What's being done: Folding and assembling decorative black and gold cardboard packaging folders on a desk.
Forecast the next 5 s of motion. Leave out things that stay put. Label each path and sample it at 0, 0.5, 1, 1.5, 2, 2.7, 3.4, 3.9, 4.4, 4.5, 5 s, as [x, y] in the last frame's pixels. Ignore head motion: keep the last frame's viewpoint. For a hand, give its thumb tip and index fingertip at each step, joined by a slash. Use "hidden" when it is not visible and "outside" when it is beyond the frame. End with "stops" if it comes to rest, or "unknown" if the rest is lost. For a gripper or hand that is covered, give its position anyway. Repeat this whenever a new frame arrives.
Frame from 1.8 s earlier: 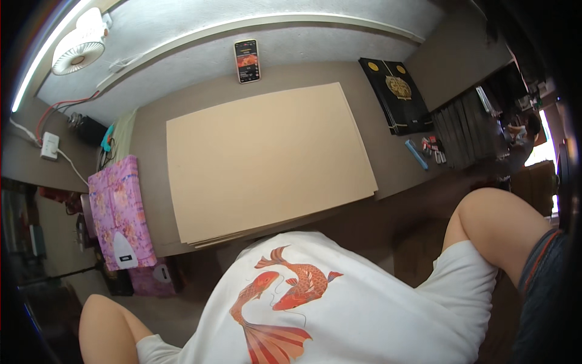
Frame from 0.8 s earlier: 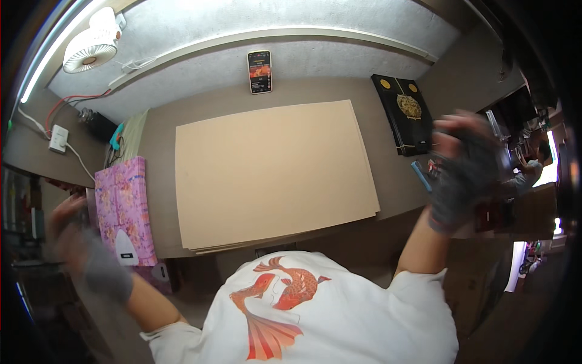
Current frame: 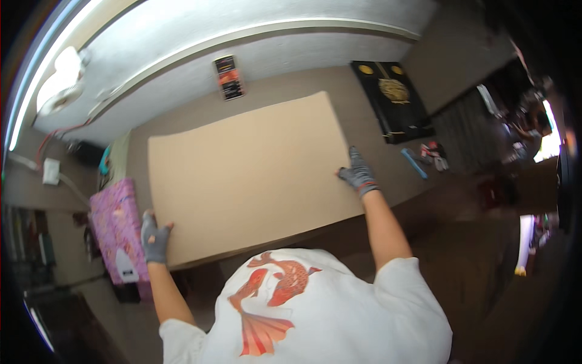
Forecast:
left hand: [172, 224]/[156, 209] [243, 193]/[224, 169] [253, 207]/[233, 167] [248, 200]/[229, 161] [246, 213]/[229, 162] unknown
right hand: [337, 172]/[353, 147] [343, 171]/[354, 148] [347, 167]/[360, 144] [353, 154]/[360, 148] [298, 164]/[301, 124] [307, 157]/[315, 127] [265, 199]/[262, 154] unknown

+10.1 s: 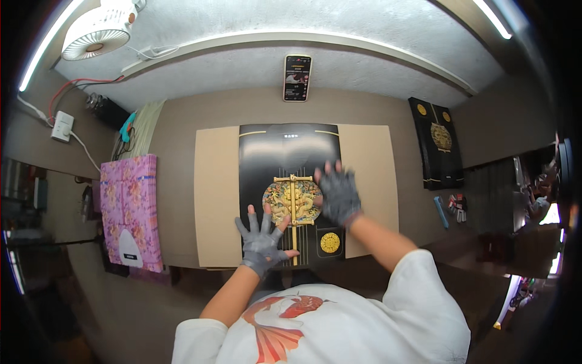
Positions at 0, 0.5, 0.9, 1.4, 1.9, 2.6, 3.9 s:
black and gold cardboard folder sheet: [292, 194] [294, 198] [367, 198] [447, 151] [441, 146] stops
left hand: [295, 256]/[289, 216] [249, 230]/[240, 218] [329, 238]/[327, 241] [288, 218]/[280, 206] [239, 211]/[193, 190] unknown
right hand: [316, 200]/[319, 171] [329, 261]/[346, 235] [371, 245]/[367, 247] [453, 182]/[450, 187] [382, 141]/[379, 120] [315, 95]/[311, 69] [318, 123]/[316, 106]

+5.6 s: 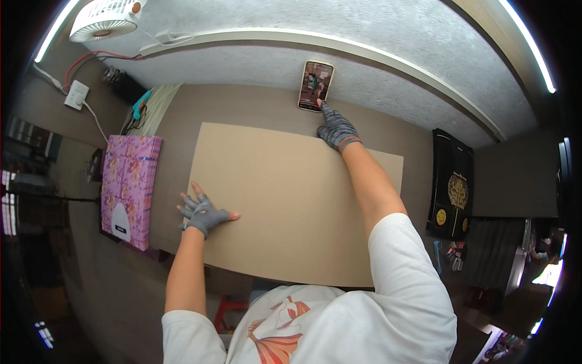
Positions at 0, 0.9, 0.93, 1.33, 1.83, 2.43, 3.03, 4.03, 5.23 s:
right hand: [321, 129]/[320, 99] [320, 128]/[321, 102] [320, 128]/[321, 102] [320, 128]/[321, 103] [315, 136]/[315, 121] [361, 253]/[383, 233] [369, 260]/[398, 247] [385, 255]/[391, 239] [385, 254]/[398, 225]

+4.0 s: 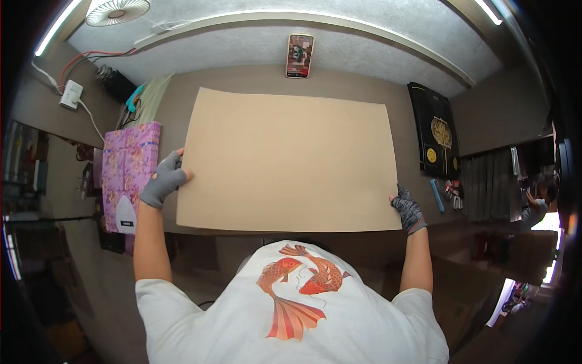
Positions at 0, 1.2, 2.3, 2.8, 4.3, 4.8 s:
black and gold cardboard folder sheet: [291, 159] [303, 165] [303, 164] [292, 160] stops
left hand: [193, 170]/[190, 147] [282, 200]/[281, 152] [283, 199]/[281, 153] [281, 198]/[276, 146] [276, 205]/[286, 153] [276, 203]/[284, 152]
right hand: [389, 198]/[391, 184] [389, 192]/[394, 167] [390, 190]/[393, 163] [292, 175]/[295, 155] [288, 183]/[295, 154] [288, 182]/[295, 153]

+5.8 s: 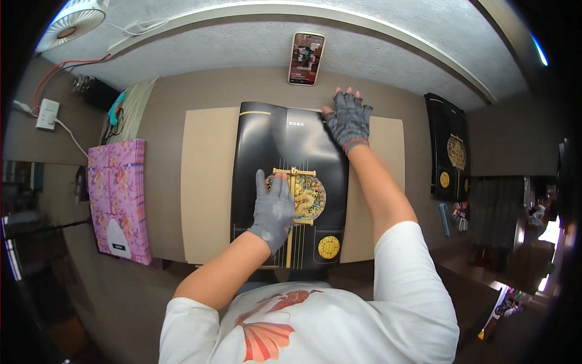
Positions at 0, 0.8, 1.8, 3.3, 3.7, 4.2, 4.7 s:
left hand: [284, 221]/[284, 191] [286, 231]/[286, 182] [257, 200]/[243, 159] [206, 241]/[206, 231] [237, 249]/[226, 229] [281, 250]/[295, 228] [280, 251]/[282, 220]
right hand: [323, 111]/[340, 90] [290, 200]/[296, 173] [291, 200]/[296, 171] [219, 229]/[223, 181] [233, 200]/[240, 172] [293, 207]/[303, 195] [291, 210]/[305, 201]

